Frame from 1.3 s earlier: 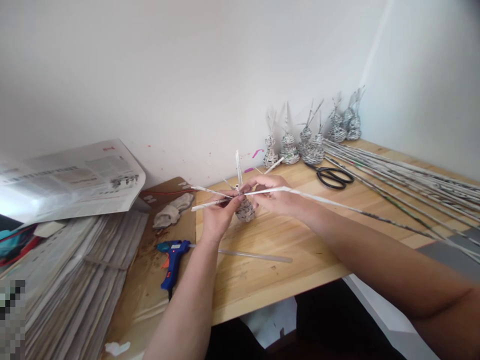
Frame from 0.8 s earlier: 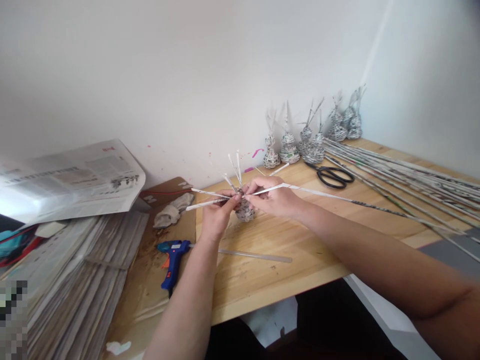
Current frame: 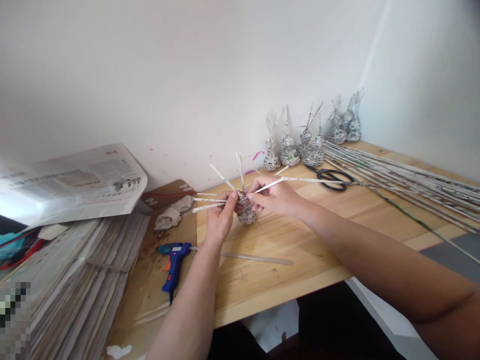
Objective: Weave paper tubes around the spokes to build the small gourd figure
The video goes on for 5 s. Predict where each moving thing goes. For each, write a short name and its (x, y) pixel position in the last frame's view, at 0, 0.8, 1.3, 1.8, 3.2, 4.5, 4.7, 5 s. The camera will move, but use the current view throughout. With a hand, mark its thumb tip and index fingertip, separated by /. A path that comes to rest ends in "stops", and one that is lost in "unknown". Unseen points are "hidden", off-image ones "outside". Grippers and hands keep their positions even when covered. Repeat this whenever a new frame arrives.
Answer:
woven newspaper gourd with splayed spokes: (245, 210) (241, 207) (246, 215) (251, 215) (251, 214) (248, 221) (247, 220) (249, 214)
left hand: (239, 194)/(242, 198) (235, 193)/(231, 197) (238, 194)/(233, 198) (243, 198)/(243, 197) (251, 204)/(250, 204) (249, 216)/(241, 197) (244, 210)/(233, 187) (221, 190)/(220, 185)
right hand: (247, 197)/(252, 197) (254, 188)/(265, 198) (246, 195)/(244, 194) (245, 192)/(252, 195) (246, 197)/(248, 200) (249, 211)/(252, 211) (248, 208)/(252, 207) (248, 200)/(253, 202)

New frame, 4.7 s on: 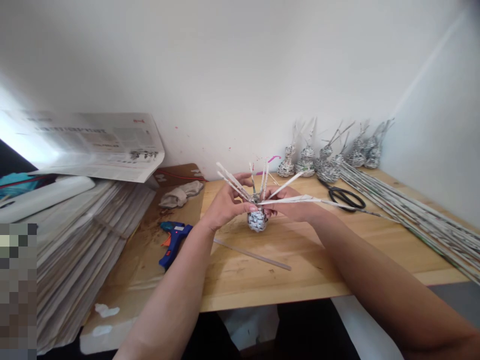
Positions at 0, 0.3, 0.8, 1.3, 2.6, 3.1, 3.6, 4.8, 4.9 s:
left hand: (257, 206)/(249, 182) (240, 182)/(238, 177) (255, 194)/(247, 168) (257, 201)/(258, 198) (259, 200)/(261, 195) (257, 194)/(254, 196) (253, 194)/(252, 194) (256, 195)/(255, 199) (255, 195)/(253, 198)
right hand: (260, 205)/(264, 206) (262, 198)/(266, 201) (261, 199)/(266, 202) (262, 199)/(266, 201) (260, 198)/(262, 200) (259, 199)/(262, 203) (259, 200)/(261, 203) (257, 196)/(259, 200) (257, 195)/(259, 199)

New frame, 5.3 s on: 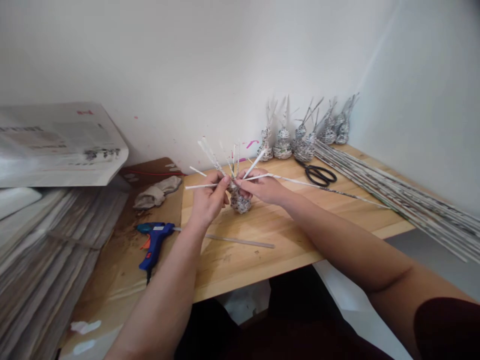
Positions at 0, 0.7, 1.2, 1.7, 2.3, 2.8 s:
right hand: (232, 182)/(237, 185) (234, 180)/(237, 180) (241, 169)/(243, 181) (242, 167)/(241, 181) (239, 178)/(235, 181) (238, 184)/(237, 184)

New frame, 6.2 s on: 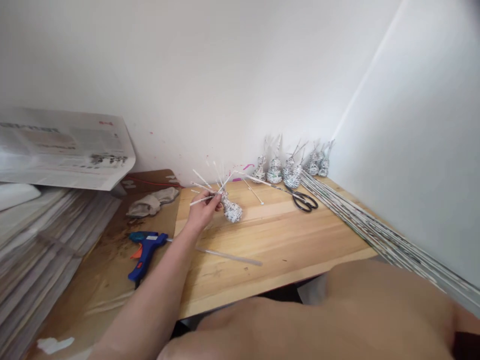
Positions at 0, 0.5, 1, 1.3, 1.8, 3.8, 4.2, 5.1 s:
woven newspaper gourd with splayed spokes: (231, 209) (231, 210) (230, 209) (228, 208) (229, 209) (227, 210) (228, 207) (232, 221)
bunch of rolled newspaper tubes: (367, 226) (367, 226) (367, 226) (376, 227) (367, 219) (355, 224) (353, 222) (358, 220)
left hand: (222, 195)/(219, 200) (223, 196)/(220, 198) (222, 196)/(218, 196) (220, 194)/(216, 194) (222, 195)/(217, 195) (221, 196)/(216, 196) (220, 195)/(212, 195) (227, 205)/(221, 204)

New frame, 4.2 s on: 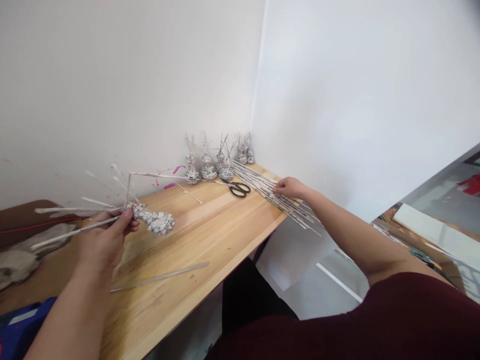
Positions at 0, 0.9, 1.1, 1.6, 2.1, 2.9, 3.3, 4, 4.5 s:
woven newspaper gourd with splayed spokes: (156, 221) (162, 235) (157, 235) (159, 234) (148, 226) outside hidden outside outside
blue hot glue gun: (21, 326) (21, 326) (21, 326) (21, 326) (21, 326) (39, 317) (49, 313) (192, 327) (180, 336)
left hand: (138, 210)/(130, 213) (148, 219)/(145, 220) (146, 217)/(143, 219) (151, 213)/(143, 220) (129, 205)/(127, 213) unknown
right hand: (273, 191)/(277, 194) (273, 191)/(274, 195) (261, 191)/(266, 197) (187, 260)/(192, 262) (116, 347)/(117, 358) unknown

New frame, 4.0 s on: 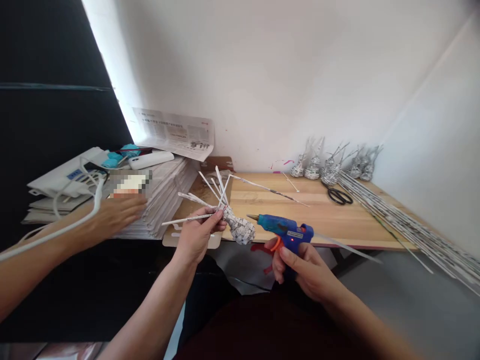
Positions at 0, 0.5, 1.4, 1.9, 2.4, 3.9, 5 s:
woven newspaper gourd with splayed spokes: (239, 228) (254, 238) (255, 239) (255, 239) (255, 237) (255, 235) (214, 208)
blue hot glue gun: (287, 234) (279, 235) (275, 237) (276, 236) (277, 234) (277, 231) (233, 201)
left hand: (225, 213)/(222, 212) (241, 218)/(237, 219) (243, 220)/(239, 221) (244, 221)/(238, 221) (244, 220)/(239, 220) (244, 217)/(239, 217) (196, 198)/(187, 195)
right hand: (281, 248)/(269, 247) (274, 252)/(273, 260) (271, 251)/(265, 243) (271, 248)/(265, 240) (272, 246)/(267, 242) (273, 243)/(271, 242) (230, 200)/(227, 203)

